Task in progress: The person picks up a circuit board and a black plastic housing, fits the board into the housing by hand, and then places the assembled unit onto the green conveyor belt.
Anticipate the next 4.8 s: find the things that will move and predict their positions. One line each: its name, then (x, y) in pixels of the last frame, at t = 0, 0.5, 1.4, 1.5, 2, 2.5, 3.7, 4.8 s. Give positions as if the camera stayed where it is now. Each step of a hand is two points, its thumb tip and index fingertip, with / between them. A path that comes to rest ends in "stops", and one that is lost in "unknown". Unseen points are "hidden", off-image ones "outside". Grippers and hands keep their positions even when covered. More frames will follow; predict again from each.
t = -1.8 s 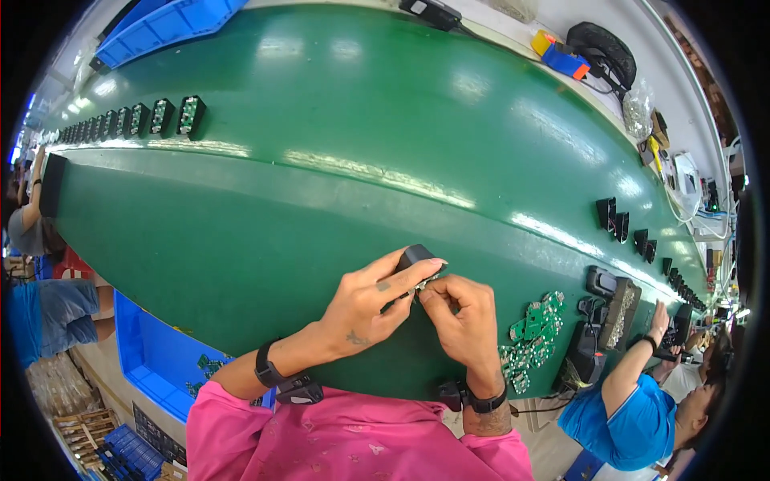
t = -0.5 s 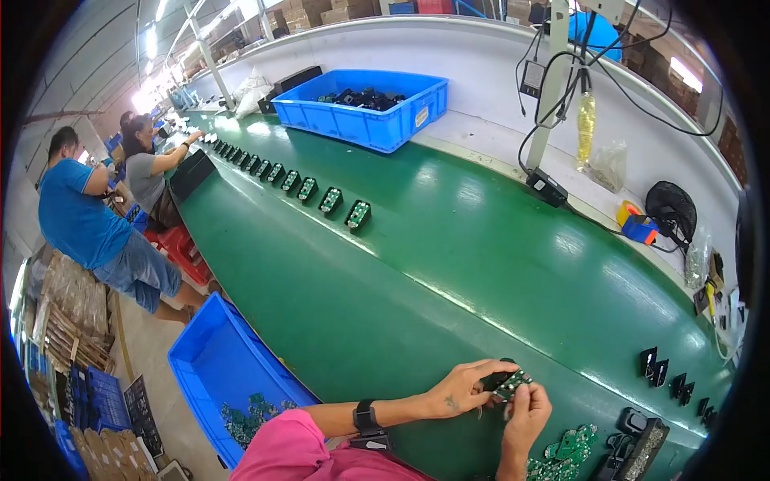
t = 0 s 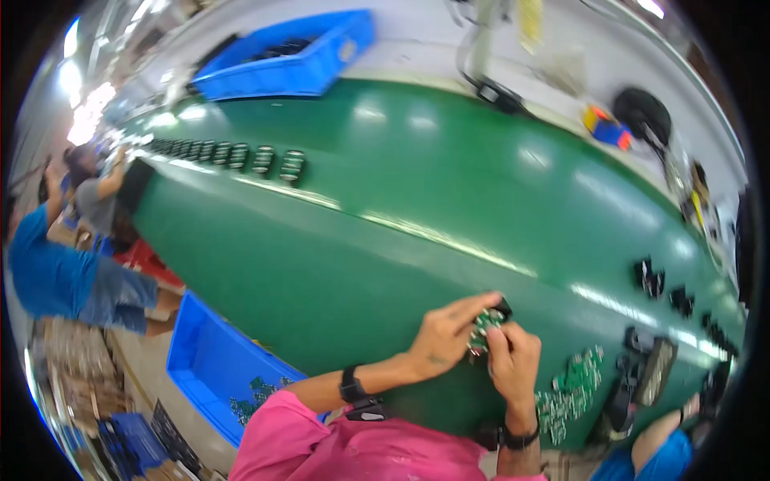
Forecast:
black plastic housing: (494, 316) (497, 318) (494, 328) (493, 330) (476, 324) (480, 315) (314, 167) (291, 172)
green circuit board: (485, 329) (494, 324) (482, 322) (481, 322) (474, 321) (480, 314) (312, 166) (289, 170)
black plastic housing: (644, 273) (644, 273) (644, 273) (644, 273) (644, 273) (644, 273) (644, 273) (504, 357)
left hand: (469, 321)/(494, 294) (479, 331)/(493, 297) (475, 343)/(482, 326) (475, 343)/(483, 329) (461, 309)/(460, 314) (465, 312)/(461, 296) (319, 175)/(304, 158) (504, 386)/(509, 325)
right hand: (490, 332)/(493, 340) (496, 323)/(498, 339) (483, 337)/(498, 317) (479, 343)/(495, 324) (459, 348)/(485, 307) (474, 339)/(492, 299) (506, 408)/(516, 390) (492, 372)/(508, 337)

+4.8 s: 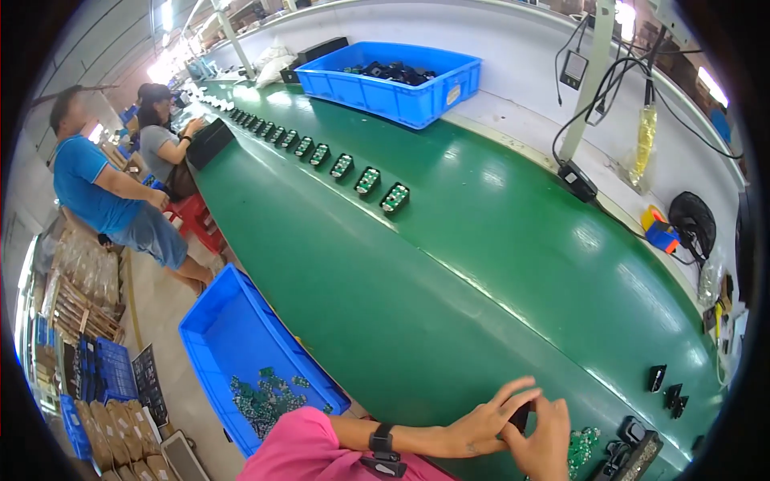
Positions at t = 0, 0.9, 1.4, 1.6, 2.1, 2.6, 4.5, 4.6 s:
black plastic housing: (521, 416) (496, 422) (499, 410) (500, 407) (499, 407) (499, 413) (518, 397) (518, 397)
green circuit board: hidden hidden hidden hidden (548, 408) (516, 419) (512, 411) (513, 411)
left hand: (514, 440)/(538, 388) (478, 449)/(486, 445) (501, 436)/(497, 435) (504, 433)/(498, 434) (507, 422)/(508, 418) (504, 420)/(502, 420) (501, 416)/(525, 385) (500, 416)/(525, 385)
right hand: (508, 425)/(531, 399) (532, 448)/(548, 440) (567, 445)/(583, 450) (576, 441)/(584, 447) (545, 427)/(557, 419) (515, 431)/(525, 422) (519, 421)/(519, 424) (517, 422)/(518, 425)

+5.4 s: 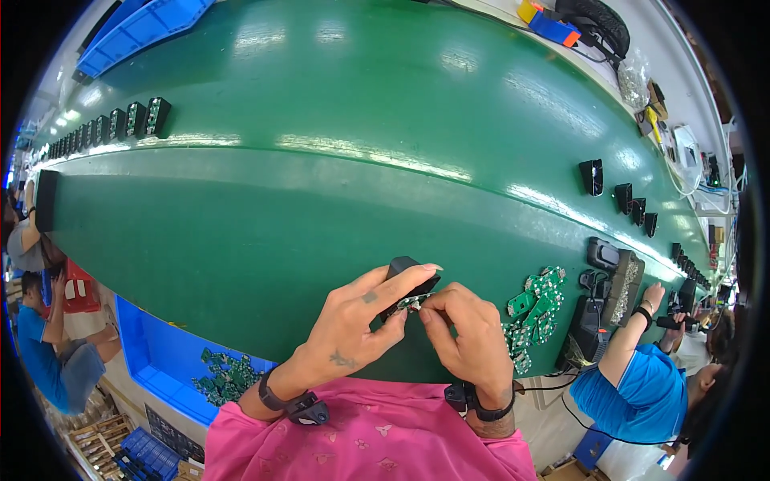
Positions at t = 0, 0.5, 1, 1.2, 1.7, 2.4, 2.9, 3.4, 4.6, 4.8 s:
black plastic housing: (410, 279) (391, 277) (392, 283) (381, 278) (394, 295) (412, 290) (409, 280) (414, 290) (412, 290) (416, 309)
green circuit board: (410, 302) hidden hidden hidden (413, 298) (421, 311) (410, 301) (413, 302) (404, 312) (392, 300)
left hand: (394, 313)/(426, 270) (393, 310)/(420, 266) (394, 314)/(424, 271) (387, 308)/(409, 261) (402, 314)/(419, 257) (422, 299)/(434, 261) (389, 293)/(407, 256) (396, 313)/(410, 265) (394, 304)/(402, 282) (403, 318)/(411, 306)
right hand: (427, 312)/(431, 309) (418, 303)/(420, 301) (417, 308)/(420, 308) (406, 302)/(408, 302) (444, 281)/(439, 286) (437, 300)/(446, 313) (423, 301)/(435, 314) (419, 299)/(430, 315) (407, 304)/(419, 269) (406, 316)/(424, 291)

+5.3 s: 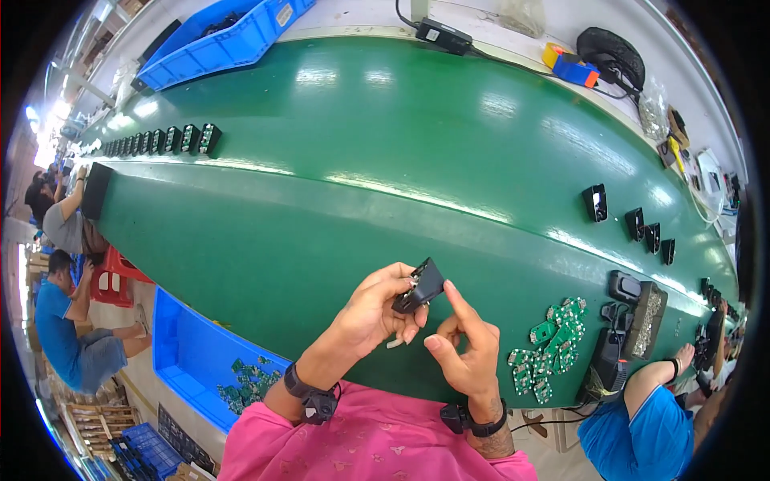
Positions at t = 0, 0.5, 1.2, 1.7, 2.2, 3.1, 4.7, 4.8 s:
black plastic housing: (420, 286) (367, 174) (337, 152) stops
green circuit board: (408, 289) (367, 174) (336, 150) stops
black plastic housing: (596, 202) (596, 202) (596, 202) (500, 316) (475, 330) (477, 341) (481, 322) (482, 323)
green circuit board: hidden hidden hidden hidden hidden (458, 364) (459, 343) (460, 344)
left hand: (404, 274)/(422, 279) (358, 166)/(365, 152) (327, 150)/(322, 129) (460, 344)/(457, 280) (428, 356)/(432, 344) (449, 369)/(461, 327) (447, 352)/(459, 306) (450, 354)/(461, 306)
right hand: (425, 340)/(449, 282) (463, 328)/(474, 296) (585, 221)/(611, 208) (459, 335)/(483, 318) (522, 399)/(543, 387) (454, 379)/(472, 352) (468, 354)/(471, 356) (469, 356)/(470, 360)

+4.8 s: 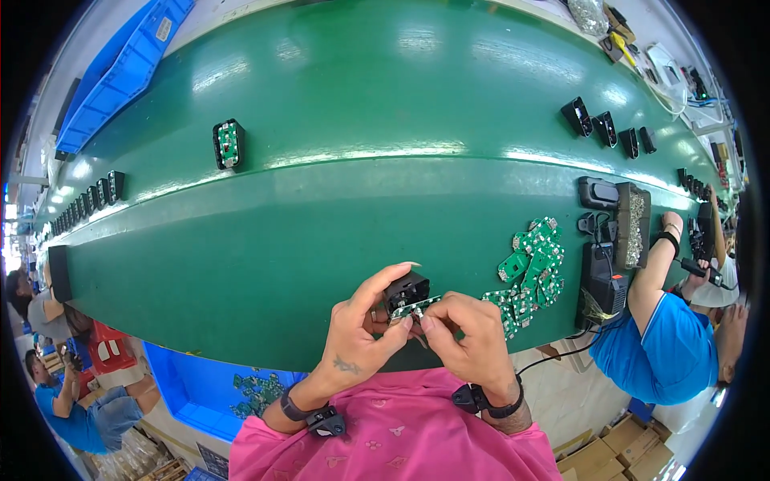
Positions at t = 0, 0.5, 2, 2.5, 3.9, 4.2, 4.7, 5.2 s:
black plastic housing: (407, 292) (410, 291) (408, 268) (403, 282) (409, 275) (410, 279) (395, 286) (372, 279)
green circuit board: (414, 308) (417, 304) (411, 290) (418, 280) (407, 291) (408, 290) (393, 291) (314, 213)
left hand: (407, 321)/(402, 264) (406, 317)/(410, 265) (407, 282)/(409, 231) (414, 291)/(417, 245) (393, 294)/(405, 247) (400, 288)/(403, 254) (385, 286)/(389, 261) (371, 300)/(367, 274)
right hand: (428, 319)/(431, 322) (423, 311)/(426, 310) (427, 283)/(441, 296) (434, 267)/(447, 278) (428, 283)/(438, 294) (416, 285)/(429, 300) (404, 289)/(403, 252) (384, 296)/(378, 270)

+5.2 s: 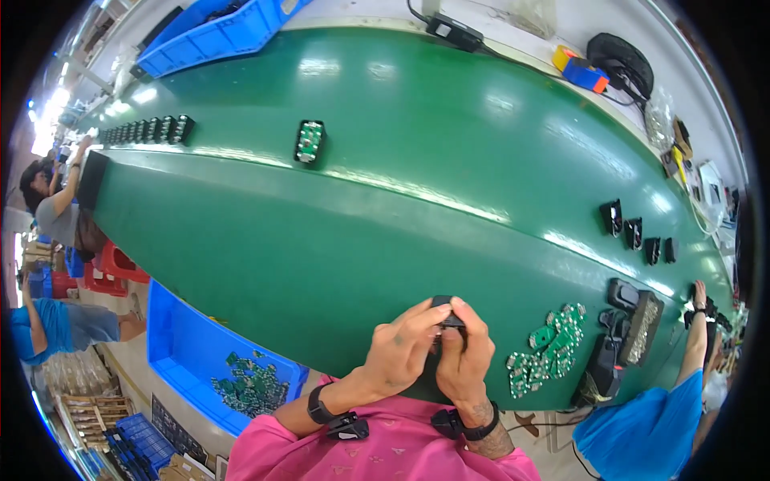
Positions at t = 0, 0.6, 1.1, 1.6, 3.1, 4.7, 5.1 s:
black plastic housing: (448, 313) (363, 154) (354, 151) stops
green circuit board: (411, 241) (363, 152) (354, 150) stops
black plastic housing: (611, 218) (611, 218) (611, 218) (591, 231) (491, 372) (496, 353) (509, 343)
green circuit board: hidden hidden hidden hidden (503, 383) (477, 360) (493, 365)
left hand: (433, 330)/(443, 308) (358, 146)/(364, 132) (372, 175)/(366, 136) (465, 356)/(469, 311) (472, 385)/(469, 390) (467, 367)/(491, 333) (467, 369)/(504, 347)
right hand: (446, 330)/(454, 307) (471, 340)/(476, 350) (592, 285)/(609, 268) (587, 250)/(603, 248) (497, 397)/(509, 387) (490, 366)/(484, 357) (486, 380)/(488, 378)

